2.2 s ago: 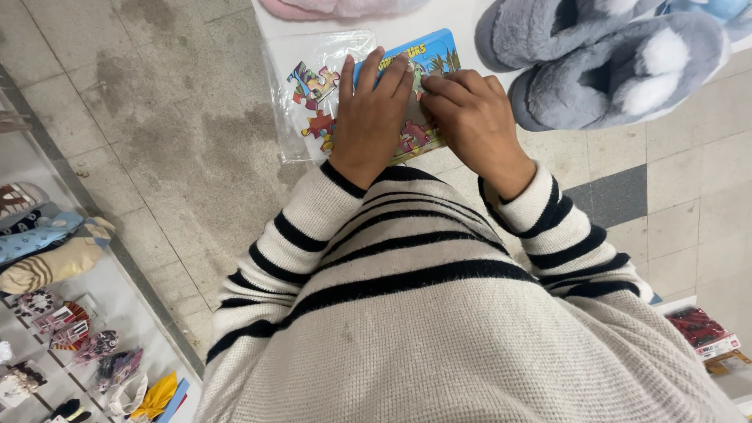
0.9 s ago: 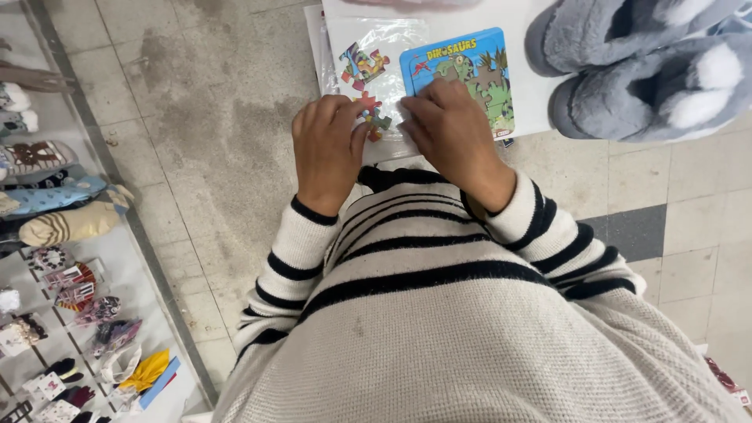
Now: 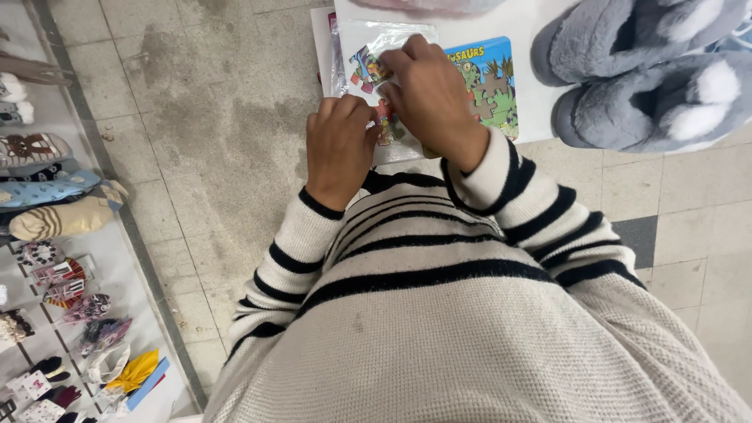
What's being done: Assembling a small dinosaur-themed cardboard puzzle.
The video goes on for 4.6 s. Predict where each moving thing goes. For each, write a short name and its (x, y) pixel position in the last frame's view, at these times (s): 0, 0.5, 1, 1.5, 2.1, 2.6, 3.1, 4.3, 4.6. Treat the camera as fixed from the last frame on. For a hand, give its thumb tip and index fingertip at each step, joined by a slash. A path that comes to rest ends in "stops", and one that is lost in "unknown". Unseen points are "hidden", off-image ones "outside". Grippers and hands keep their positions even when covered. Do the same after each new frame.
blue dinosaur puzzle board: (468, 92) (468, 92) (468, 92) (468, 92) (475, 75) (471, 77) (468, 73) (461, 76) (459, 72)
green and purple striped puzzle piece: (364, 69) (359, 56) (349, 68) (435, 60) (514, 50) (515, 50) (494, 99) (493, 70) (491, 70)
left hand: (376, 129)/(374, 116) (365, 60)/(351, 42) (359, 71)/(344, 52) (406, 73)/(405, 52) (479, 118)/(485, 82) (480, 121)/(489, 77) (482, 97)/(487, 90) (460, 89)/(478, 55) (458, 91)/(474, 60)
right hand: (386, 86)/(385, 64) (385, 82)/(385, 74) (384, 85)/(386, 79) (462, 67)/(459, 48) (523, 60)/(525, 38) (526, 61)/(527, 34) (503, 106)/(502, 93) (503, 83)/(506, 68) (499, 81)/(502, 66)

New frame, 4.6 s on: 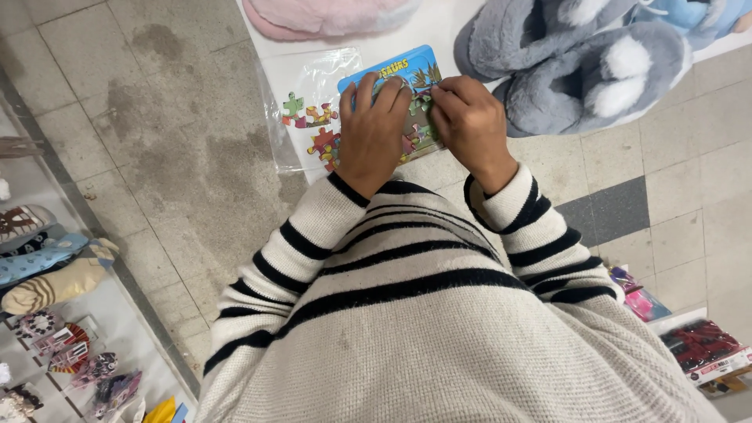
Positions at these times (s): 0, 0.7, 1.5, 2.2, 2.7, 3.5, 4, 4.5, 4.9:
left hand: (400, 121)/(407, 91) (399, 119)/(411, 89) (406, 122)/(419, 95) (410, 130)/(413, 88) (410, 124)/(412, 87) (414, 132)/(411, 90) (415, 131)/(410, 92) (413, 133)/(413, 95) (417, 137)/(419, 94)

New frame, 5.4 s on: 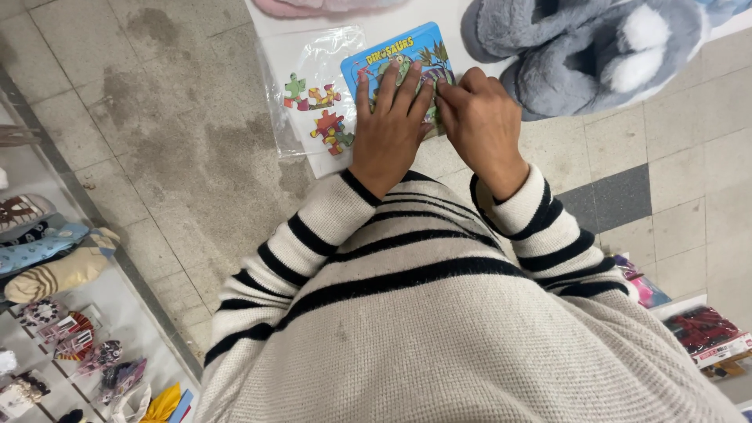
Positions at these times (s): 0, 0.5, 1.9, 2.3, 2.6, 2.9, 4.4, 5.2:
blue dinosaur puzzle board: (399, 83) (402, 87) (404, 119) (404, 119) (404, 119) (404, 119) (396, 107) (385, 119)
green and purple striped puzzle piece: (434, 76) (433, 80) (427, 113) stops
yellow, green and blue puzzle piece: (338, 140) (338, 140) (338, 140) (345, 163) (361, 170) (386, 180) (426, 114) (413, 105)
left hand: (431, 127)/(430, 81) (436, 128)/(427, 85) (333, 184)/(328, 161) (335, 183)/(325, 155) (335, 180)/(331, 153) (376, 197)/(376, 181) (391, 116)/(377, 78) (376, 107)/(368, 84)
right hand: (439, 103)/(438, 90) (437, 117)/(432, 88) (351, 182)/(344, 176) (345, 177)/(351, 168) (366, 183)/(378, 178) (394, 196)/(407, 189) (437, 113)/(415, 83) (422, 90)/(406, 46)

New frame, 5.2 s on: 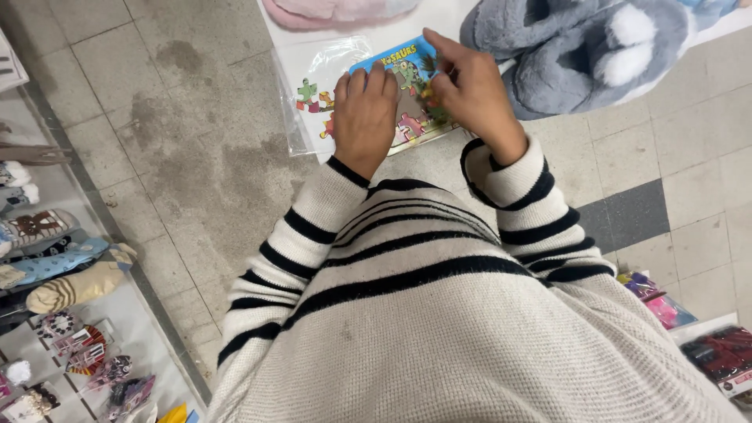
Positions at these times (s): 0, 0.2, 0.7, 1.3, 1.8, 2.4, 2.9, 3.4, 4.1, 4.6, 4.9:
blue dinosaur puzzle board: (407, 95) (423, 97) (423, 97) (423, 97) (423, 97) (423, 97) (417, 99) (408, 95) (398, 96) stops
yellow, green and blue puzzle piece: (430, 96) (430, 100) (417, 123) (455, 101) (442, 102) (442, 104) (417, 90) (399, 87) (395, 94) (393, 95) (388, 95)
left hand: (395, 96)/(388, 73) (404, 105)/(410, 80) (404, 130)/(404, 122) (384, 124)/(381, 119) (389, 126)/(388, 120) (388, 127)/(388, 120) (407, 139)/(396, 106) (403, 136)/(394, 105) (398, 140)/(385, 103) stops
right hand: (440, 77)/(425, 36) (446, 92)/(446, 57) (456, 105)/(443, 87) (473, 93)/(467, 83) (463, 101)/(458, 85) (461, 101)/(456, 87) (437, 81)/(432, 68) (415, 81)/(408, 67) (417, 100)/(412, 84) (410, 102)/(405, 88) (399, 106)/(390, 91)

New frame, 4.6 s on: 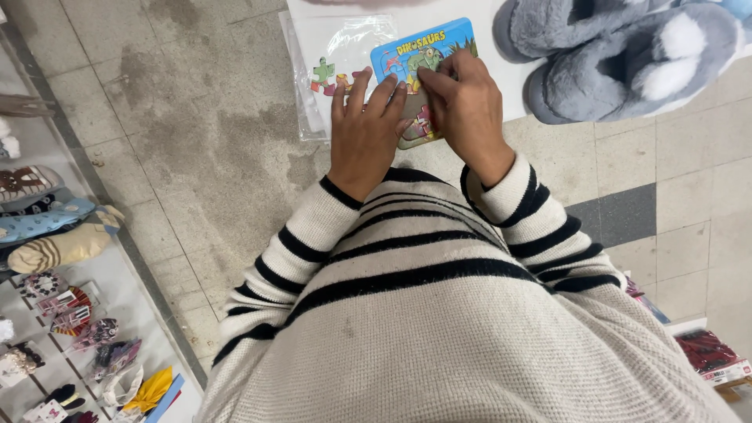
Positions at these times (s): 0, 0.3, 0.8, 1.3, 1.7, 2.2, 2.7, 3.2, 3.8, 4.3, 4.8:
blue dinosaur puzzle board: (428, 82) (427, 84) (423, 84) (422, 78) (423, 81) (424, 89) (414, 98) (428, 114) stops
green puzzle piece with red tips: (323, 74) (323, 74) (323, 74) (323, 74) (323, 74) (323, 74) (323, 74) (323, 74) (340, 119) (384, 123) (428, 118)
left hand: (409, 125)/(403, 88) (407, 122)/(398, 87) (402, 116)/(396, 81) (397, 117)/(395, 77) (407, 118)/(397, 78) (400, 115)/(399, 78) (376, 126)/(388, 76) (344, 143)/(345, 121) (331, 140)/(329, 130) (379, 128)/(351, 121) (408, 123)/(396, 111)
right hand: (428, 86)/(424, 71) (416, 90)/(408, 73) (417, 112)/(405, 76) (430, 130)/(416, 100) (411, 119)/(415, 72) (406, 118)/(411, 76) (399, 133)/(412, 84) (369, 115)/(363, 86) (350, 124)/(360, 116) (413, 102)/(414, 95) (454, 108)/(450, 90)

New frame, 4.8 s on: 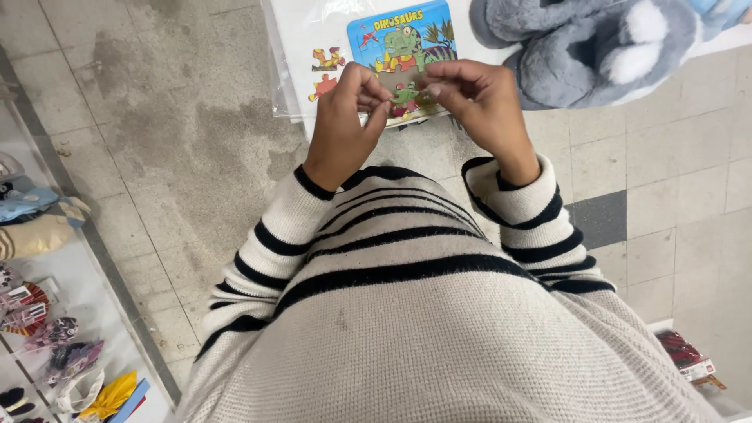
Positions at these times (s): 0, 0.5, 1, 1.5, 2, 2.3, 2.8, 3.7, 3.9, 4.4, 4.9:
green puzzle piece with red tips: (407, 95) (435, 73) (424, 70) (421, 76) (421, 81) (422, 84) (423, 84) (423, 84) (423, 85) (432, 85) (432, 85)
red puzzle piece with yellow tip: (324, 87) (324, 87) (324, 87) (324, 87) (324, 87) (324, 87) (324, 87) (324, 87) (324, 87) (322, 99) (330, 109)
left hand: (388, 103)/(375, 91) (405, 85)/(403, 56) (426, 154)/(420, 107) (424, 153)/(420, 111) (423, 149)/(419, 116) (422, 148)/(422, 113) (410, 108)/(417, 74) (408, 111)/(411, 77) (414, 116)/(417, 77) (349, 108)/(331, 92) (346, 109)/(334, 105)
right hand: (434, 87)/(429, 69) (443, 73)/(443, 64) (436, 69)/(434, 59) (428, 79)/(427, 64) (434, 106)/(420, 84) (433, 119)/(419, 87) (436, 118)/(423, 87) (439, 108)/(431, 80) (437, 109)/(429, 83) (395, 123)/(373, 99) (381, 124)/(373, 95)

